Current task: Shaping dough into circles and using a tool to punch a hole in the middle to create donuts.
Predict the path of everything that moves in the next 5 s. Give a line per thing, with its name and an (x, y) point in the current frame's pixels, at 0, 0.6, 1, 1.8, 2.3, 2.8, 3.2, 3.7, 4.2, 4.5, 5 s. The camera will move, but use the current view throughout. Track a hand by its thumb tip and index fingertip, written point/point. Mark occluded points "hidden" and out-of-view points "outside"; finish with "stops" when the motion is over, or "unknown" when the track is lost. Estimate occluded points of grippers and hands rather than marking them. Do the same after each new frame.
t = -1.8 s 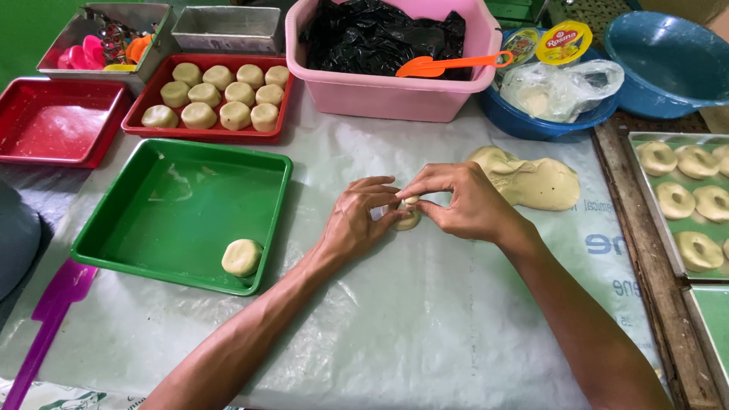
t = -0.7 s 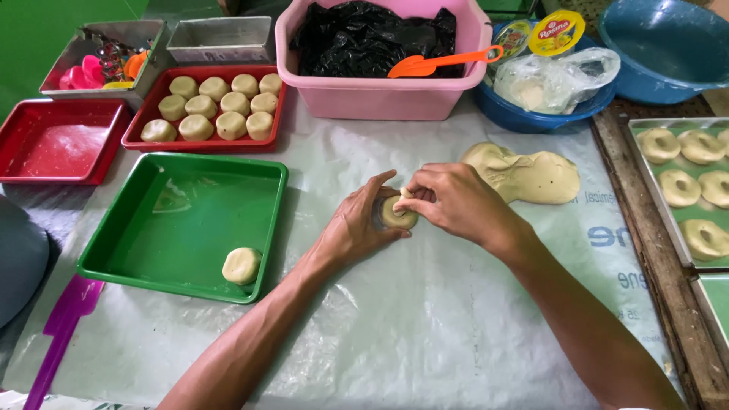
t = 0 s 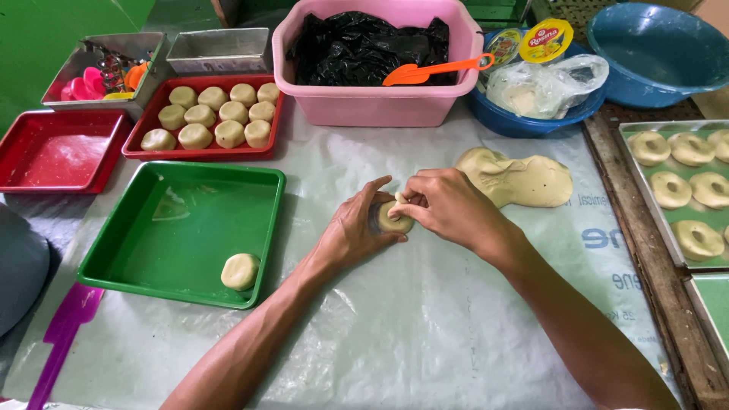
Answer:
white hole-punching tube: (399, 205) (396, 206) (395, 212) (398, 206) (406, 195) (395, 217) (397, 219) (399, 227) stops
small dough plug: (401, 197) (397, 199) (399, 206) (399, 198) (420, 176) (409, 195) (417, 190) (433, 211) (435, 224) (441, 217) (445, 215)
left hand: (403, 243)/(390, 179) (401, 243)/(390, 180) (402, 243)/(390, 180) (401, 242)/(390, 181) (405, 244)/(392, 182) (415, 228)/(404, 237) (412, 227)/(398, 240) (410, 235)/(396, 249) (410, 239)/(395, 252) (410, 237)/(388, 252) (409, 232)/(384, 249)
right hand: (396, 211)/(408, 203) (394, 214)/(407, 208) (399, 212)/(402, 210) (393, 214)/(408, 205) (414, 187)/(411, 177) (406, 204)/(403, 194) (415, 199)/(416, 195) (425, 216)/(417, 218) (429, 231)/(409, 208) (435, 221)/(418, 222) (438, 218)/(422, 209)

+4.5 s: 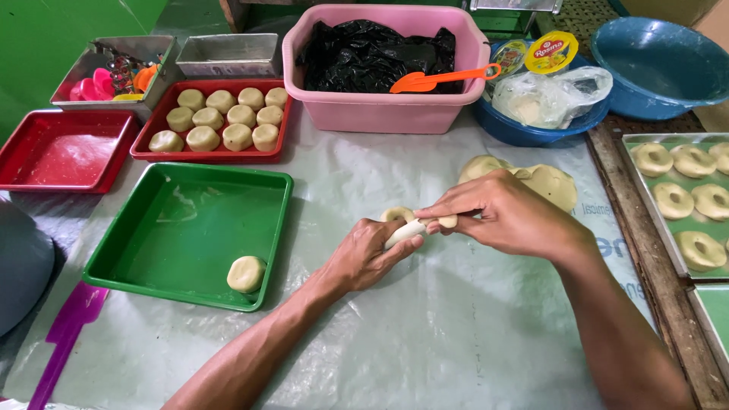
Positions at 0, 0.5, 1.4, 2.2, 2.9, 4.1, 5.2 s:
white hole-punching tube: (404, 233) (403, 230) (401, 228) (402, 229) (402, 233) (359, 190) (362, 207)
small dough plug: (448, 220) (451, 217) (446, 213) (490, 192) (490, 185) (486, 180) (490, 186)
left hand: (416, 239)/(394, 253) (415, 234)/(390, 251) (416, 230)/(393, 248) (412, 237)/(395, 246) (412, 239)/(389, 252) (365, 198)/(371, 186) (381, 206)/(359, 199)
right hand: (441, 223)/(424, 224) (444, 221)/(429, 212) (442, 209)/(430, 217) (495, 203)/(479, 189) (496, 188)/(496, 183) (491, 184)/(499, 185) (400, 212)/(407, 216)

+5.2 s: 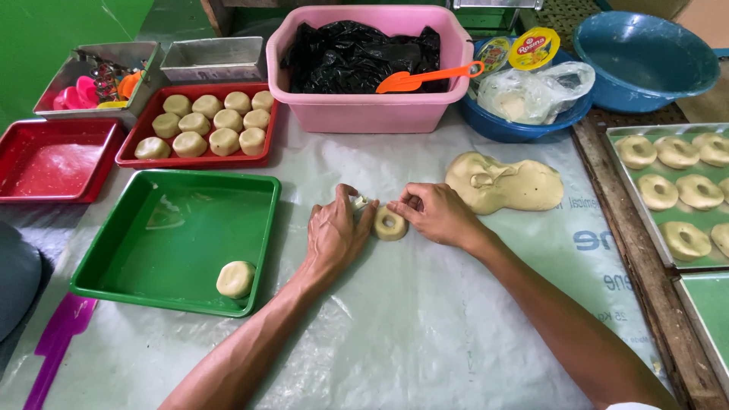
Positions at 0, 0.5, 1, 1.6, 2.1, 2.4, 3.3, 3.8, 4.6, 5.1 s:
dough ring: (390, 223) (389, 224) (391, 225) (399, 205) (484, 182) (705, 184) outside outside outside hidden
white hole-punching tube: (357, 205) (356, 210) hidden hidden (321, 220) stops
left hand: (376, 203)/(353, 197) (365, 210)/(355, 203) (369, 209)/(365, 196) (377, 196)/(379, 194) (460, 181)/(468, 185) (599, 262)/(594, 239) (721, 367)/outside (715, 355)/(728, 333) (704, 374)/(722, 355) (467, 323)/(478, 288)
right hand: (395, 209)/(401, 213) (392, 218)/(395, 212) (382, 229)/(386, 215) (395, 197)/(390, 183) (489, 175)/(478, 154) (711, 175)/(699, 152) outside outside outside outside/(714, 133)

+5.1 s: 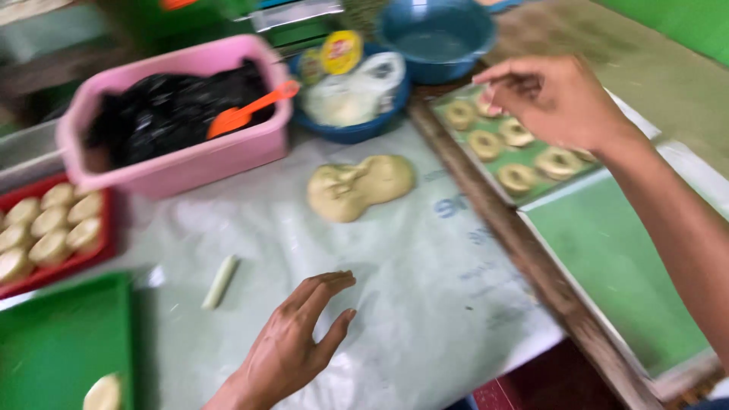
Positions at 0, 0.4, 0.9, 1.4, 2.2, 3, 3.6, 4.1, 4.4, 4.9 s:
round dough piece: (102, 394) (102, 394) (102, 394) outside outside (223, 255) (213, 261) (226, 270) (231, 274) (240, 279)
left hand: (351, 319)/(352, 283) (237, 346)/(232, 314) (250, 309)/(255, 297) (249, 302)/(259, 289) (233, 307)/(241, 305) (222, 251)/(230, 250) (233, 261)/(224, 251) (254, 279)/(238, 254) (254, 278)/(242, 255) (250, 269)/(244, 251)
right hand: (498, 100)/(480, 85) (196, 249)/(176, 241) outside outside (29, 376)/(14, 347) (225, 238)/(224, 232) (226, 292)/(198, 241) (229, 290)/(199, 259) (227, 285)/(205, 266) (228, 295)/(204, 277)

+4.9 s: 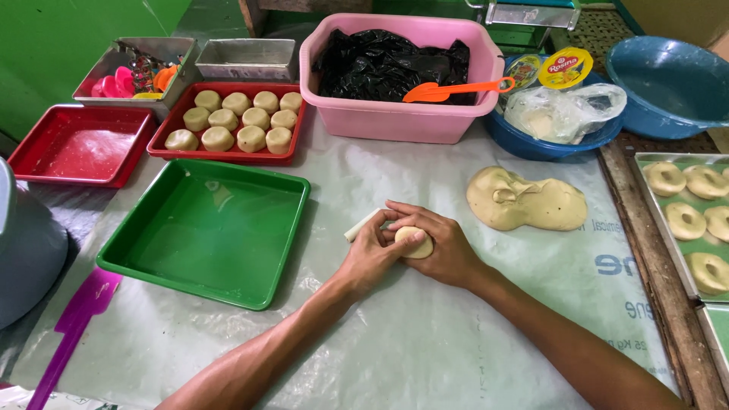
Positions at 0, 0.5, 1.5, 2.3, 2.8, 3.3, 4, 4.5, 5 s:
round dough piece: (413, 243) (419, 240) (417, 247) (404, 232) (399, 243) (394, 245) (395, 242) (399, 243) (386, 230)
left hand: (422, 237)/(410, 217) (428, 248)/(412, 214) (419, 239)/(417, 227) (436, 254)/(418, 225) (441, 264)/(419, 246) (426, 264)/(418, 244) (429, 260)/(414, 245) (435, 260)/(415, 246) (421, 242)/(406, 223)
right hand: (395, 251)/(388, 226) (397, 251)/(399, 231) (393, 258)/(390, 235) (407, 237)/(401, 217) (408, 238)/(389, 230) (394, 245)/(382, 239) (402, 238)/(386, 230) (410, 237)/(389, 224) (402, 239)/(394, 205)

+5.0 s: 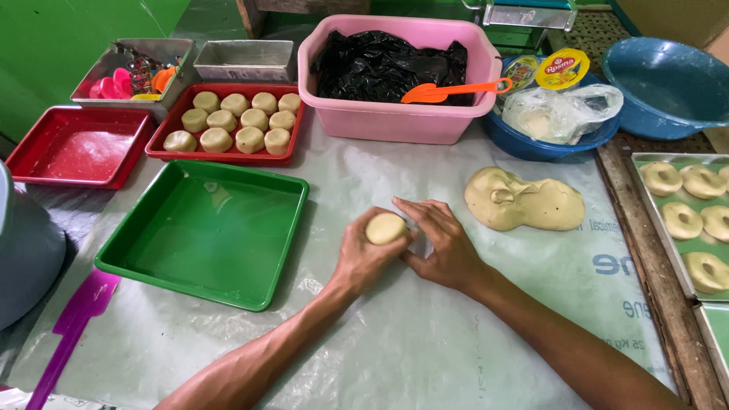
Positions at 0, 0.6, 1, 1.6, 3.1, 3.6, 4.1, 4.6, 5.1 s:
white hole-punching tube: (364, 226) (364, 226) (364, 226) (453, 194) (414, 217) (429, 222) (416, 227) (416, 234) (422, 240)
round dough piece: (385, 229) (347, 203) (351, 205) (394, 226) (412, 234) (415, 237) stops
left hand: (419, 241)/(405, 222) (351, 189)/(340, 181) (359, 193)/(344, 180) (407, 228)/(393, 198) (421, 254)/(409, 220) (417, 234)/(417, 221) (414, 233)/(415, 223) (412, 235)/(412, 226) (410, 252)/(403, 216)
right hand: (401, 238)/(392, 204) (375, 262)/(366, 222) (382, 248)/(375, 226) (445, 191)/(442, 185) (411, 223)/(411, 212) (418, 213)/(416, 207) (415, 220)/(411, 213) (413, 221)/(409, 212) (409, 223)/(408, 215)

